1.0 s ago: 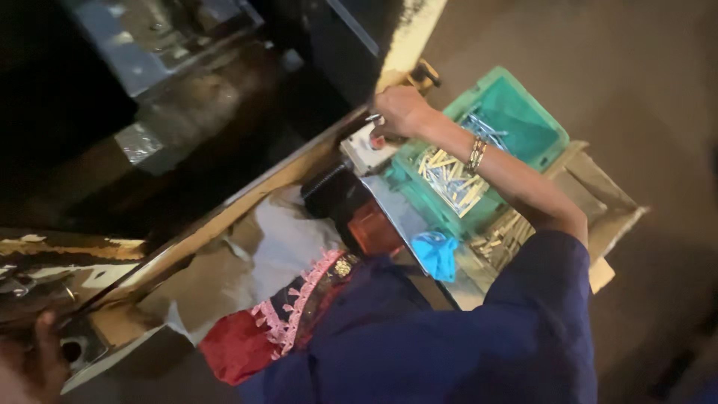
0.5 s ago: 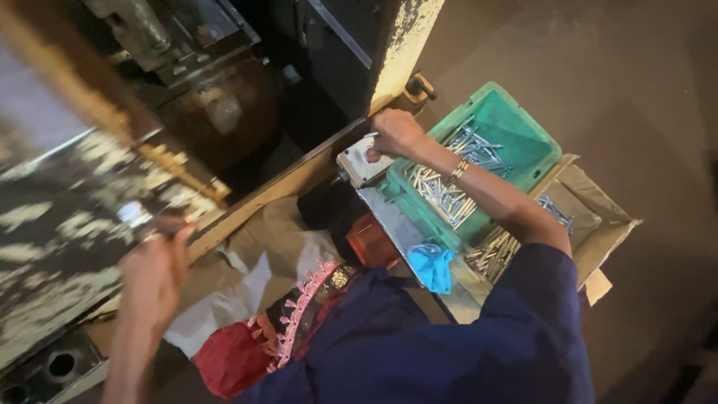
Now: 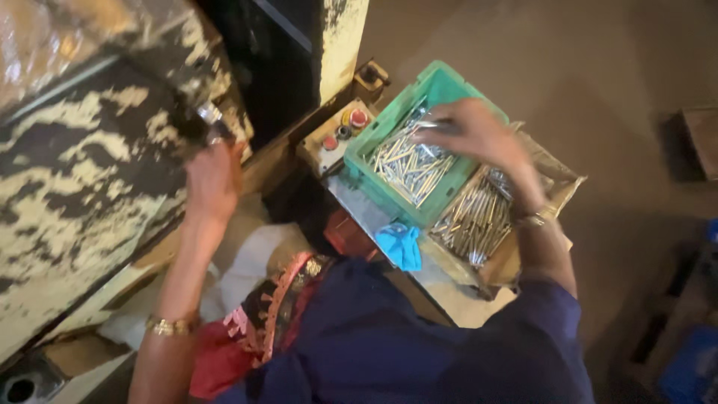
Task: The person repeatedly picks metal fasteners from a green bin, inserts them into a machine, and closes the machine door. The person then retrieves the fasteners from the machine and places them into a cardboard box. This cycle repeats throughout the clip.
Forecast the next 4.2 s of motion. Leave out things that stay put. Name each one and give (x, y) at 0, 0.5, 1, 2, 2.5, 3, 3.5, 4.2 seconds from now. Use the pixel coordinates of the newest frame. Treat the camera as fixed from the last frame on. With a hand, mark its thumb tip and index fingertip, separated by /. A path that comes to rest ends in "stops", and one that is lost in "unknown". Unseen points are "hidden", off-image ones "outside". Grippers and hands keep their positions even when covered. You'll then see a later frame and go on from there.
sliding machine door with peeling paint: (90, 163) (113, 150) stops
grey stained cloth: (241, 269) (252, 248) (231, 250) (220, 258) (223, 255) (222, 253) (223, 258) (215, 264)
metal pin fastener: hidden hidden hidden hidden (513, 164) (533, 187) hidden hidden
left hand: (242, 144)/(229, 148) (194, 247)/(156, 246) (178, 264)/(132, 268) (173, 317)/(160, 322) (183, 309)/(170, 313) (180, 308)/(166, 311) (213, 318)/(167, 310) (144, 391)/(139, 368)
right hand: (423, 143)/(426, 132) (361, 249)/(361, 230) (336, 226)/(335, 214) (416, 139)/(421, 135) (514, 168)/(499, 152) (536, 192)/(523, 172) (468, 208)/(468, 190) (304, 218)/(299, 212)

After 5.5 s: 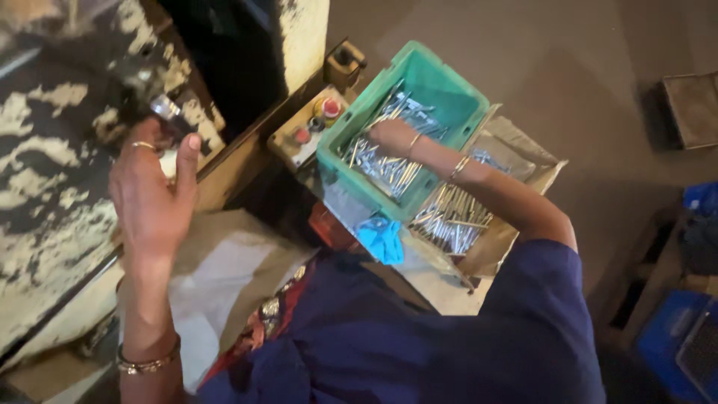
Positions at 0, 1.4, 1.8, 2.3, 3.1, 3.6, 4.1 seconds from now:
sliding machine door with peeling paint: (62, 146) outside outside outside outside outside outside
metal pin fastener: hidden (326, 119) (316, 108) (309, 114) stops
left hand: (193, 136)/(164, 132) (207, 93)/(228, 126) (218, 94)/(237, 120) (218, 92)/(237, 118) (112, 148)/(153, 182) outside/(27, 265) outside
right hand: (379, 157)/(376, 145) (326, 113)/(319, 123) (314, 89)/(314, 105) (303, 104)/(305, 113) (297, 111)/(301, 119) stops

